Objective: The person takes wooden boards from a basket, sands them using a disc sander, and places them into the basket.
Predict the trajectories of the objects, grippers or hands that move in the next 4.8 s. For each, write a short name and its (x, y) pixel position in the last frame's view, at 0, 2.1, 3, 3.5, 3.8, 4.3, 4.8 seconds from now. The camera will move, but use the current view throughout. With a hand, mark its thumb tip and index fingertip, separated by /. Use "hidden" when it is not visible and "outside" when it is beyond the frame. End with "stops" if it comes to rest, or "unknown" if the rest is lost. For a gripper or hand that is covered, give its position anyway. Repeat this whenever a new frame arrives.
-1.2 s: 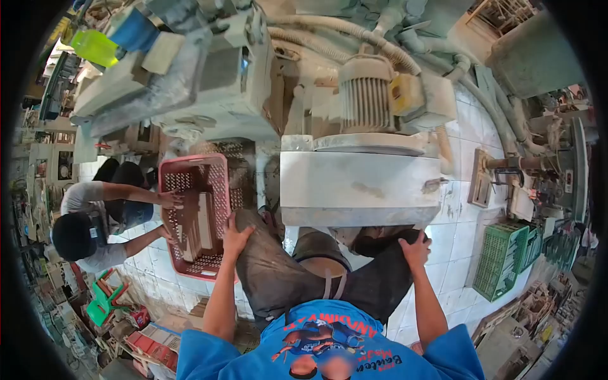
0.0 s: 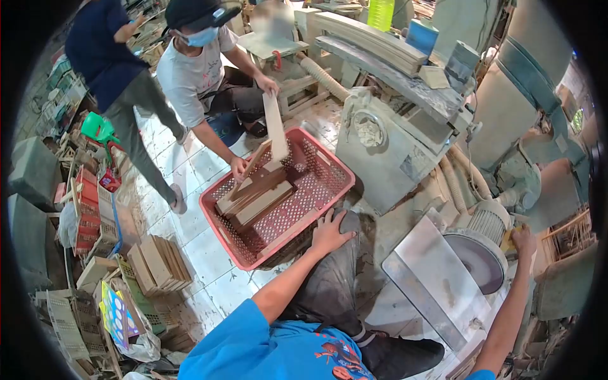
wooden board with drilled holes: hidden hidden (268, 202) (268, 209) (281, 200) (360, 202) (374, 248)
left hand: (353, 234)/(343, 210) (270, 177)/(274, 183) (246, 206)/(255, 210) (258, 219)/(258, 220) (254, 198)/(257, 198) (223, 68)/(197, 60) (357, 206)/(368, 201)
right hand: (515, 233)/(523, 225) (328, 235)/(328, 230) (329, 238)/(325, 232) (319, 231)/(319, 229) (346, 219)/(346, 212) (360, 282)/(359, 270) (389, 317)/(383, 312)

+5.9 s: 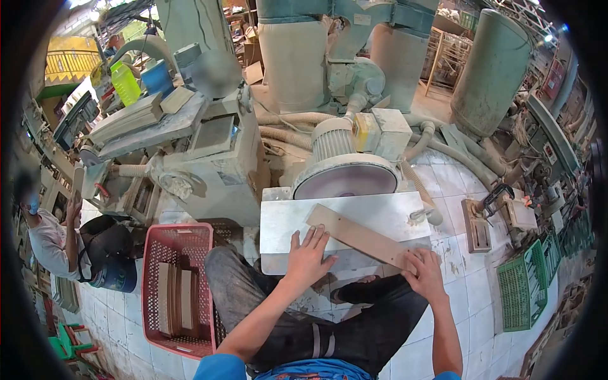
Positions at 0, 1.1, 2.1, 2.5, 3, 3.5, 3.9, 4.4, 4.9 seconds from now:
wooden board with drilled holes: (361, 238) (356, 241) (362, 231) (359, 228) (345, 250) (351, 238) (355, 225) (348, 244) (329, 258)
left hand: (334, 257)/(326, 234) (335, 240)/(322, 222) (334, 239)/(325, 222) (334, 238)/(321, 220) (332, 233)/(321, 215) (324, 248)/(315, 228) (331, 240)/(318, 220) (328, 234)/(316, 218) (328, 235)/(317, 218)
right hand: (406, 274)/(409, 254) (391, 287)/(398, 275) (404, 269)/(407, 250) (405, 263)/(405, 244) (357, 306)/(370, 291) (395, 276)/(399, 256) (402, 257)/(405, 234) (376, 293)/(386, 273) (327, 313)/(343, 291)

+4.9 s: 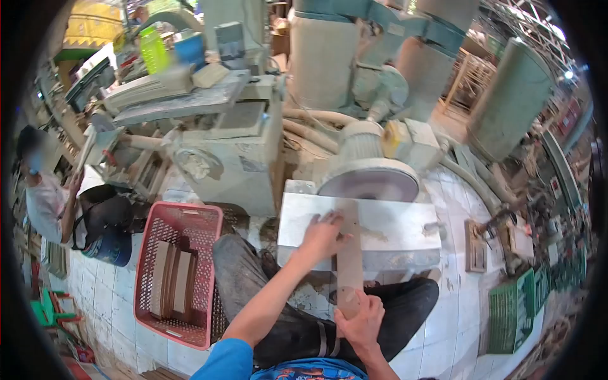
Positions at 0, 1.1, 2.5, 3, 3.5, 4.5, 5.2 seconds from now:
wooden board with drilled holes: (349, 257) (348, 263) hidden (315, 253) (306, 226) (303, 225) (317, 248)
left hand: (350, 235)/(340, 216) (251, 283)/(248, 254) unknown
right hand: (340, 312)/(359, 292) (357, 301)/(357, 293) unknown

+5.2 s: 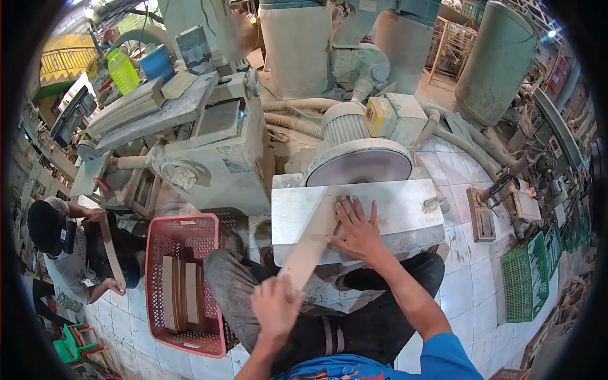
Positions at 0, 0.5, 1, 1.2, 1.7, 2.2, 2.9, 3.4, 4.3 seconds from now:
wooden board with drilled holes: (312, 242) (292, 223) (321, 247) (310, 249) (286, 251) (283, 254) (284, 255) (284, 253) (282, 244)
left hand: (301, 296)/(284, 278) (258, 260)/(250, 241) (329, 299)/(310, 277) (308, 304)/(288, 277) (256, 285)/(237, 266) (170, 276)/(153, 274) (95, 262)/(82, 259) (256, 296)/(238, 266) (249, 278)/(234, 257)
right hand: (327, 240)/(342, 203) (312, 237)/(335, 204) (329, 227)/(336, 199) (327, 230)/(336, 205) (322, 241)/(337, 222) (316, 244)/(338, 222) (322, 240)/(340, 223) (323, 240)/(341, 221) (335, 239)/(342, 220)

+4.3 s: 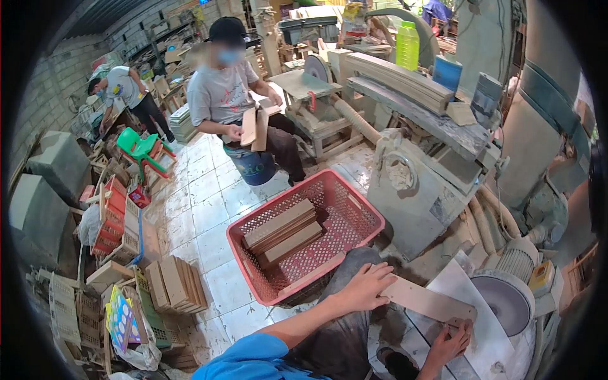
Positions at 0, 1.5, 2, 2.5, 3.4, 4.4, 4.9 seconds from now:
wooden board with drilled holes: (426, 301) hidden (425, 350) (446, 299) (443, 288) (444, 292) (443, 294)
wooden board with rounded end: hidden hidden hidden hidden (264, 107) (294, 170) (291, 159)

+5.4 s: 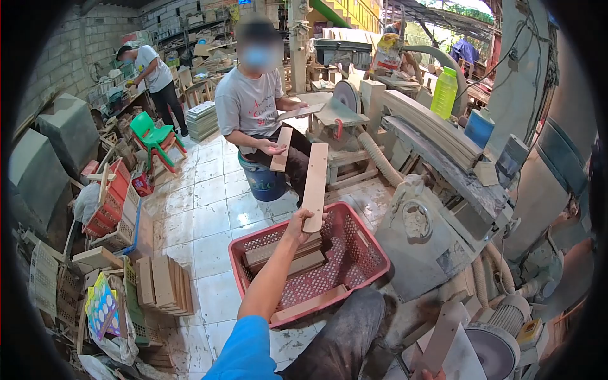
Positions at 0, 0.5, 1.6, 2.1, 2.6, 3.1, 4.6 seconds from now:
wooden board with rounded end: (315, 187) (306, 185) (311, 177) (309, 184) (300, 192) (299, 199) (305, 202)
left hand: (311, 215)/(322, 205) (304, 212)/(314, 204) (299, 189)/(317, 190) (307, 199)/(319, 198) (299, 211)/(309, 207) (298, 218)/(308, 213) (302, 222)/(313, 219)

